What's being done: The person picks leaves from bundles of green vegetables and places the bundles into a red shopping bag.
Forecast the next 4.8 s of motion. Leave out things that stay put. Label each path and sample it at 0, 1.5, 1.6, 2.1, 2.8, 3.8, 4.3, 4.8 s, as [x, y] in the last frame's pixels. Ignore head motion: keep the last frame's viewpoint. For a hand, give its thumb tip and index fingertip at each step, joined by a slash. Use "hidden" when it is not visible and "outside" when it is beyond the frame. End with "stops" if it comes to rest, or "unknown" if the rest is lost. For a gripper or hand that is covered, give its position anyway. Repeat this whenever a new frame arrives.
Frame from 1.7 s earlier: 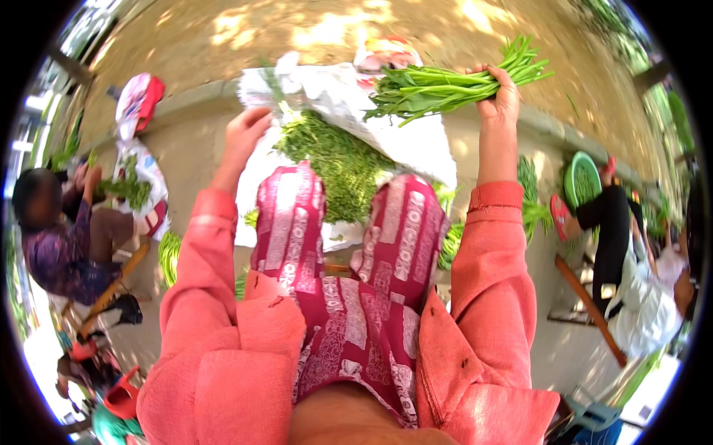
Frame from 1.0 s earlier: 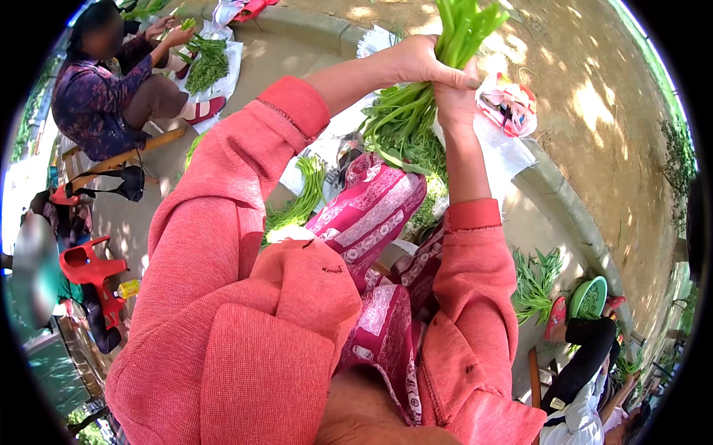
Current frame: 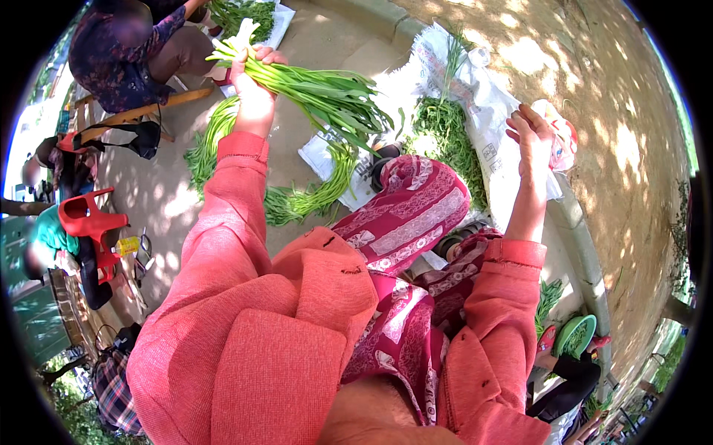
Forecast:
bundle of trimmed green vegetable stalks: [303, 87] [258, 162] [263, 159] [283, 151] [304, 150] stops
bundle of leafy green vegetable stalks: [320, 194] [320, 194] [320, 194] [320, 194] [320, 194] [326, 180] [300, 160] [545, 108]
left hand: [243, 53]/[255, 50] [290, 174]/[285, 173] [296, 171]/[290, 169] [313, 167]/[303, 163] [355, 183]/[337, 174] [335, 186]/[334, 184] [306, 166]/[310, 157] [534, 101]/[535, 97]
right hand: [516, 114]/[521, 106] [503, 134]/[508, 127] [501, 134]/[506, 127] [504, 147]/[508, 139] [502, 150]/[507, 142] [499, 153]/[504, 144] [506, 146]/[508, 137] [573, 156]/[561, 137]

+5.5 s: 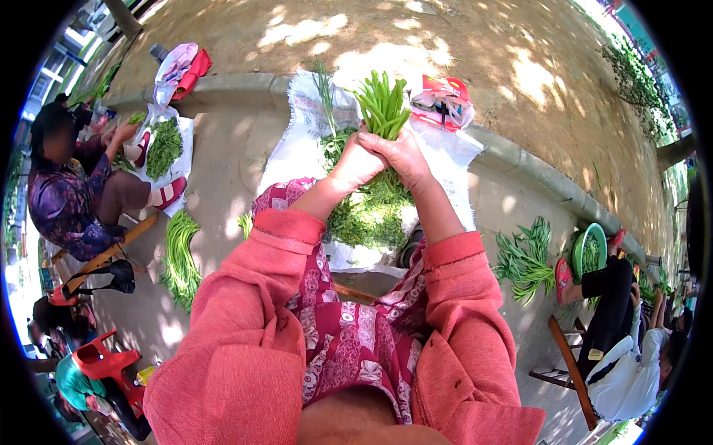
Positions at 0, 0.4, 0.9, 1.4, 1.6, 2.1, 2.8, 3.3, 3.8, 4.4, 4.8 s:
bundle of leafy green vegetable stalks: [382, 139] [392, 149] [421, 153] [436, 153] [434, 154] [443, 153] [443, 161] stops
left hand: [398, 151]/[399, 133] [374, 131]/[387, 126] [381, 133]/[388, 139] [386, 166]/[392, 162] [383, 177]/[385, 174] [374, 174]/[380, 184] [373, 186]/[376, 190] [375, 185]/[386, 190] [371, 171]/[385, 183] [378, 186]/[383, 194] [383, 186]/[387, 197]
right hand: [364, 138]/[365, 123] [396, 115]/[384, 115] [470, 105]/[460, 108] [475, 108]/[468, 112] [466, 106]/[460, 111] [465, 108]/[460, 112] [475, 112]/[471, 118] [477, 112]/[472, 113] [479, 113]/[476, 118] [473, 113]/[471, 118] [473, 113]/[470, 118]

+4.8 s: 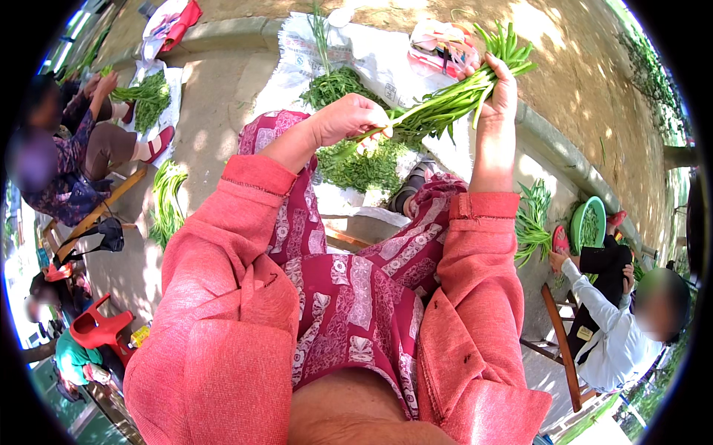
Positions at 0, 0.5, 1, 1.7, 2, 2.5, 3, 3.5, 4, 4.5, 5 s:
bundle of leafy green vegetable stalks: [457, 97] [458, 97] [466, 99] [464, 100] [472, 98] [466, 101] [478, 103] stops
left hand: [384, 120]/[388, 132] [377, 100]/[377, 109] [379, 93]/[380, 89] [404, 124]/[397, 118] [398, 122]/[403, 129] [408, 125]/[409, 138] [396, 131]/[393, 138] [414, 120]/[417, 111] [409, 118]/[405, 118] [405, 113]/[416, 127] [412, 118]/[412, 128]
right hand: [488, 55]/[484, 60] [491, 56]/[488, 64] [525, 72]/[517, 79] [506, 62]/[500, 68] [494, 59]/[491, 63] [495, 60]/[490, 63] [532, 76]/[528, 81] [527, 74]/[521, 78] [516, 68]/[510, 73] [512, 66]/[507, 71] [506, 63]/[501, 70]

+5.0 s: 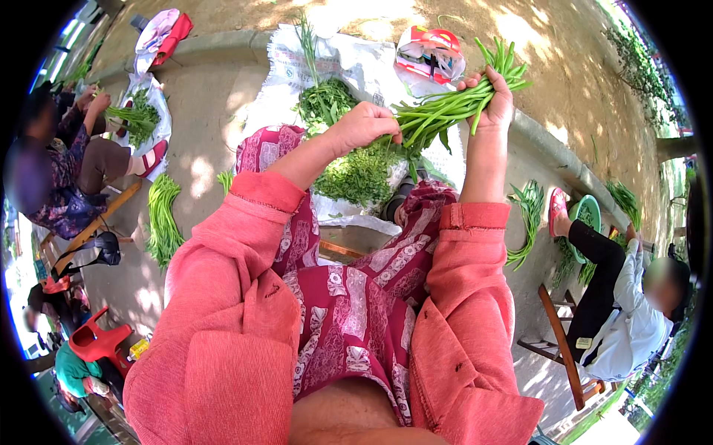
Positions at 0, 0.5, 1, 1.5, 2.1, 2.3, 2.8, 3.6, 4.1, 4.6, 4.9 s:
left hand: [397, 127]/[397, 137] [361, 96]/[362, 104] [397, 124]/[397, 119] [394, 124]/[391, 117] [396, 133]/[394, 135] [395, 138]/[392, 138] [397, 132]/[392, 136] [401, 124]/[408, 119] [398, 120]/[398, 105] [400, 128]/[399, 125] [392, 123]/[395, 128]
right hand: [489, 67]/[485, 74] [510, 81]/[506, 86] [517, 83]/[510, 87] [509, 78]/[503, 83] [506, 75]/[499, 80] [506, 75]/[499, 80] [510, 76]/[503, 80] [516, 81]/[510, 85] [503, 72]/[495, 78] [499, 74]/[494, 80] [495, 73]/[491, 79]

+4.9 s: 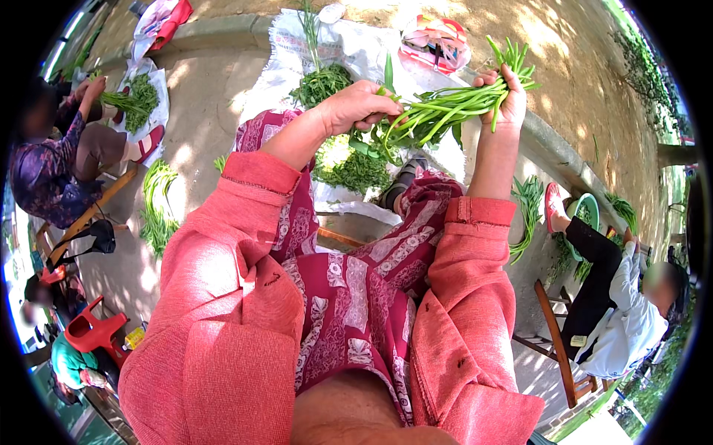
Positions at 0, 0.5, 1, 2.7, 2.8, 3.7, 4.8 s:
left hand: [398, 110]/[400, 116] [398, 107]/[400, 114] [411, 117]/[414, 124] [407, 117]/[409, 105] [405, 117]/[408, 105] [397, 100]/[396, 109] [404, 107]/[404, 98]
right hand: [504, 67]/[500, 72] [502, 64]/[497, 71] [496, 62]/[492, 69] [518, 73]/[511, 79] [518, 72]/[511, 78] [517, 72]/[512, 77] [535, 83]/[530, 88]

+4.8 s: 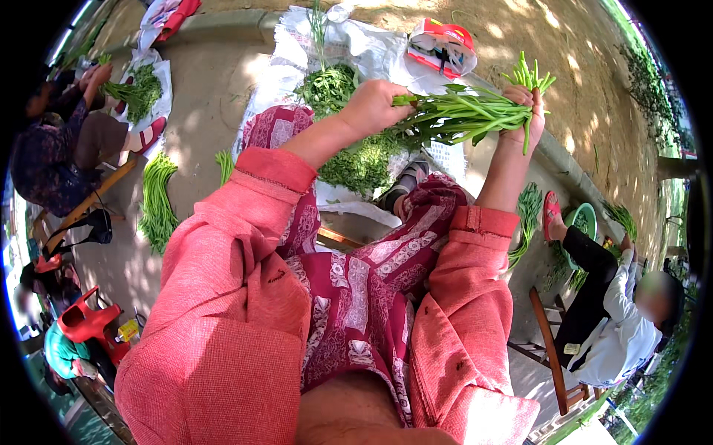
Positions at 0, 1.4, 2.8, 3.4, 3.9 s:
bundle of leafy green vegetable stalks: [479, 111] [472, 115] [479, 106] [471, 101] [492, 122]
left hand: [408, 109]/[408, 100] [398, 126]/[401, 134] [363, 67]/[363, 79] [390, 98]/[392, 93] [358, 62]/[360, 59]
right hand: [538, 91]/[533, 95] [527, 84]/[522, 86] [541, 109]/[536, 108] [532, 100]/[525, 99] [565, 118]/[555, 110]

